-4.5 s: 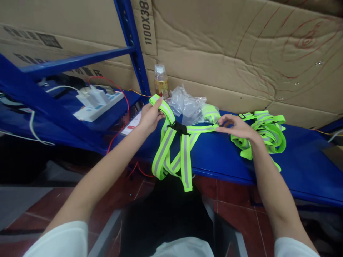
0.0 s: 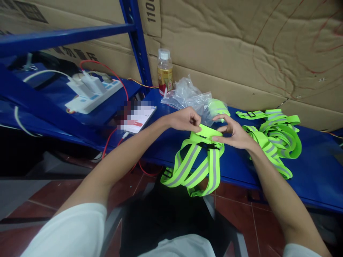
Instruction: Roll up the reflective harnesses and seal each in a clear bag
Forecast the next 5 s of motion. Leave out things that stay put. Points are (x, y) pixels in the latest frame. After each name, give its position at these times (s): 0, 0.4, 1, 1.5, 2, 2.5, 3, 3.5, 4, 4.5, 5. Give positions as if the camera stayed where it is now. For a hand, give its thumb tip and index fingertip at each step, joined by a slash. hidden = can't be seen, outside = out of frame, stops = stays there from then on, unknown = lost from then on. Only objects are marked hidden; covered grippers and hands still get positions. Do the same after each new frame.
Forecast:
left hand: (200, 133)/(193, 132) (198, 138)/(191, 135) (203, 139)/(203, 132) (206, 130)/(200, 126) (206, 132)/(201, 128) (205, 132)/(198, 129) (206, 129)/(201, 127) (205, 129)/(205, 115) (200, 131)/(203, 123) (198, 127)/(199, 124) (193, 128)/(198, 127)
right hand: (211, 140)/(210, 122) (209, 144)/(208, 130) (208, 145)/(219, 137) (212, 133)/(220, 130) (212, 133)/(221, 133) (214, 134)/(220, 133) (214, 131)/(222, 131) (211, 131)/(212, 125) (210, 130)/(212, 126) (207, 136)/(208, 125) (212, 131)/(212, 128)

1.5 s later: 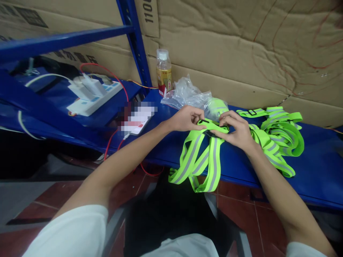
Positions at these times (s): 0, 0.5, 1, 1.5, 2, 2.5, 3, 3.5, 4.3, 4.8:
neon green reflective harness: (204, 148) (206, 146) (206, 147) (205, 148) (205, 146) (204, 147) (202, 148) (203, 150) (206, 147) (205, 141)
left hand: (207, 129)/(200, 125) (206, 131)/(202, 128) (205, 132)/(199, 128) (206, 128)/(201, 126) (205, 128)/(205, 115) (200, 130)/(203, 122) (198, 126)/(199, 124) (193, 127)/(199, 126) (196, 132)/(197, 127) (197, 134)/(195, 127)
right hand: (213, 132)/(221, 129) (212, 132)/(222, 132) (215, 133)/(221, 132) (215, 130)/(222, 129) (212, 130)/(213, 124) (210, 129)/(212, 125) (208, 135)/(209, 124) (212, 130)/(212, 127) (211, 134)/(214, 121) unknown

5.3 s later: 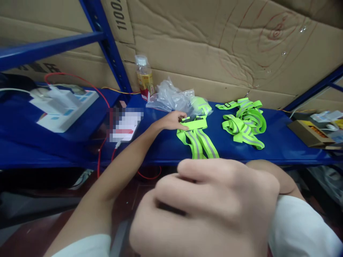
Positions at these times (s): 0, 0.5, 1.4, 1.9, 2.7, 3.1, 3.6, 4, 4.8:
neon green reflective harness: (196, 134) (192, 123) (194, 142) (195, 146) (198, 135) stops
left hand: (187, 130)/(184, 123) (186, 127)/(185, 122) (184, 128)/(188, 118) (186, 132)/(186, 129) (184, 126)/(186, 123) (184, 128)/(191, 121) (194, 130)/(190, 118) (193, 128)/(193, 109) (197, 132)/(202, 133)

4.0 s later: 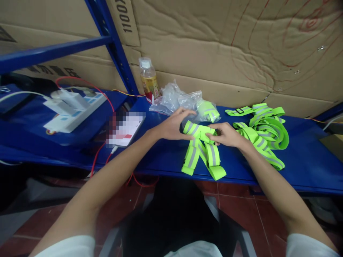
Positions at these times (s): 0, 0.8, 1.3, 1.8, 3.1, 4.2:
neon green reflective harness: (201, 144) (199, 143) (197, 146) (195, 142) (195, 138) (203, 117)
left hand: (195, 137)/(196, 115) (197, 145)/(204, 144) (193, 145)/(187, 135) (189, 146)/(184, 135) (189, 143)/(190, 130) (201, 132)/(195, 120)
right hand: (206, 137)/(206, 137) (205, 137)/(198, 128) (201, 149)/(199, 142) (199, 146)/(201, 135) (204, 141)/(203, 134) (210, 119)/(208, 119)

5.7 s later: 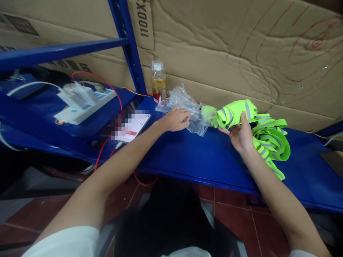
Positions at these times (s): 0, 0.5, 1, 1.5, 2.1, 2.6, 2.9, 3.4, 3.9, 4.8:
neon green reflective harness: (235, 114) (224, 120) (207, 136) (206, 143) (208, 132) (209, 129) (209, 128) (209, 127) (208, 125) (205, 123)
clear plastic bag: (197, 118) (198, 112) (200, 108) (204, 102) (205, 94) (201, 93) (204, 92) (208, 91) (211, 91) (212, 98)
left hand: (185, 122)/(187, 122) (196, 120)/(199, 119) (199, 118)/(202, 115) (208, 126)/(208, 125) (202, 126)/(217, 117) (200, 125)/(214, 114) (202, 125)/(214, 115) (205, 127)/(218, 116) (209, 123)/(207, 110) (206, 127)/(202, 110)
right hand: (242, 111)/(235, 111) (230, 116)/(220, 117) (206, 132)/(203, 131) (203, 136)/(203, 133) (209, 130)/(210, 122) (210, 128)/(214, 118) (209, 128)/(214, 118) (212, 126)/(211, 122) (211, 128)/(214, 122) (213, 126)/(213, 127)

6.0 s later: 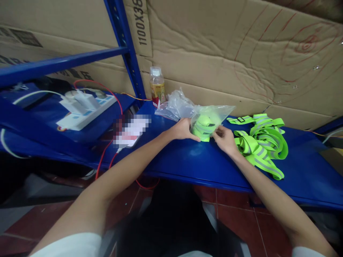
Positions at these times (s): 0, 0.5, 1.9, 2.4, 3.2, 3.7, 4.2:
clear plastic bag: (209, 120) (206, 107) (207, 117) (205, 118) (203, 123) (201, 123) (206, 121)
left hand: (200, 141)/(202, 126) (201, 135)/(202, 123) (202, 122)/(202, 128) (203, 131)/(200, 134) (201, 127)/(202, 118) (196, 127)/(203, 121) (203, 126)/(209, 122)
right hand: (211, 132)/(211, 132) (205, 139)/(205, 125) (210, 128)/(214, 117) (208, 128)/(213, 117) (208, 129)/(208, 126) (205, 133)/(205, 121) (202, 132)/(209, 113)

